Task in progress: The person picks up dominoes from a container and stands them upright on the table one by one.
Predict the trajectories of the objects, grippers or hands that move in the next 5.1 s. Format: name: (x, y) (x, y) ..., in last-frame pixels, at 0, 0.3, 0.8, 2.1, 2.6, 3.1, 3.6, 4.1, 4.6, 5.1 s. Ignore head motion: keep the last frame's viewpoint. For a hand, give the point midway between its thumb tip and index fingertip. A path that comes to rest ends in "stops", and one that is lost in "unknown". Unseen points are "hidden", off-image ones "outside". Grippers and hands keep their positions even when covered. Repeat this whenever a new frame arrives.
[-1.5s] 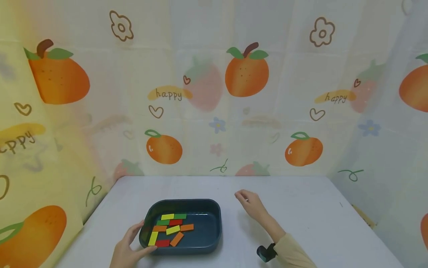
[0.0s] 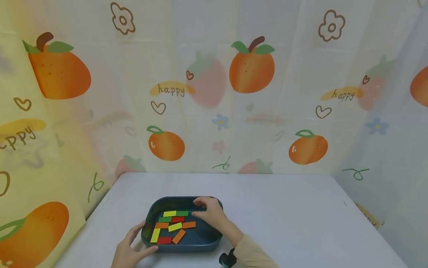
orange domino: (189, 225) (189, 225) (189, 225) (189, 225) (188, 224) (186, 219) (186, 211) (187, 214) (190, 211) (192, 211)
right hand: (189, 207) (184, 211) (183, 220) (185, 224) (183, 224) (182, 219) (181, 213) (181, 215) (185, 212) (187, 212)

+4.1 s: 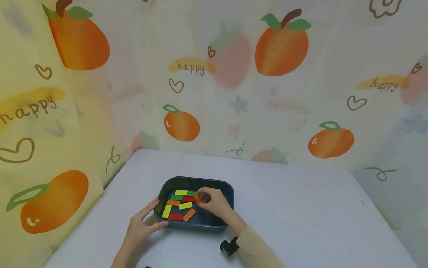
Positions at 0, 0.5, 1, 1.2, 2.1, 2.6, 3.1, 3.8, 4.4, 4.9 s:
orange domino: (199, 197) (203, 195) (205, 195) (208, 196) (216, 195) (227, 192) (232, 192) (239, 193) (248, 195) (252, 196)
right hand: (193, 198) (197, 195) (199, 195) (202, 196) (210, 194) (222, 192) (227, 192) (234, 192) (242, 195) (246, 196)

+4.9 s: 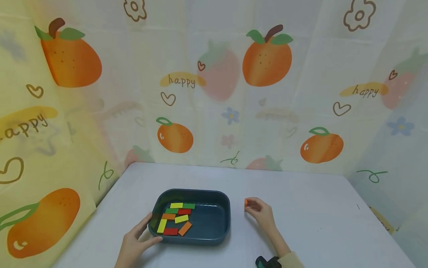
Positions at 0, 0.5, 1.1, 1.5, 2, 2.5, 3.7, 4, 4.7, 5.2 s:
right hand: (241, 203) (242, 205) (244, 205) (245, 206) (245, 207) (245, 205) (228, 187) (218, 189) (199, 197) (188, 205)

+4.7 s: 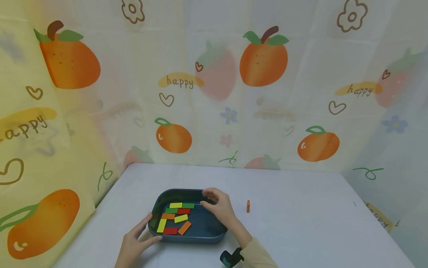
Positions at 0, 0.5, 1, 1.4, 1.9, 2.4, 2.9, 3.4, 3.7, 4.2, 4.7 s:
orange domino: (185, 228) (185, 228) (185, 228) (185, 228) (184, 229) (184, 228) (187, 230) (189, 231) (189, 230) (191, 224) (195, 218)
right hand: (198, 196) (187, 205) (181, 210) (179, 217) (178, 224) (180, 227) (181, 229) (184, 230) (185, 229) (187, 224) (190, 219)

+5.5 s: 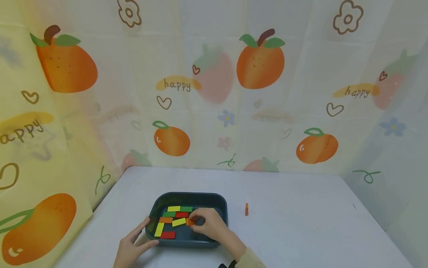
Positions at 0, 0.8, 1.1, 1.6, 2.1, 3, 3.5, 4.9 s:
orange domino: (191, 222) (196, 218) (198, 215) (203, 214) (206, 213) (214, 211) (221, 209) (253, 198)
right hand: (186, 221) (192, 218) (194, 215) (199, 213) (202, 213) (211, 211) (217, 209) (248, 197)

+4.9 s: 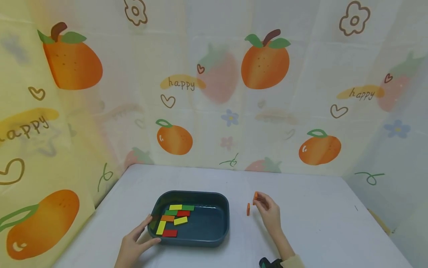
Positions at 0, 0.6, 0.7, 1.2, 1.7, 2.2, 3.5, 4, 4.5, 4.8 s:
orange domino: (255, 198) (255, 204) (257, 206) (258, 208) (258, 209) stops
right hand: (250, 197) (251, 203) (251, 204) (252, 207) (252, 208) (252, 208) (251, 208) (252, 206) (248, 198) (242, 193)

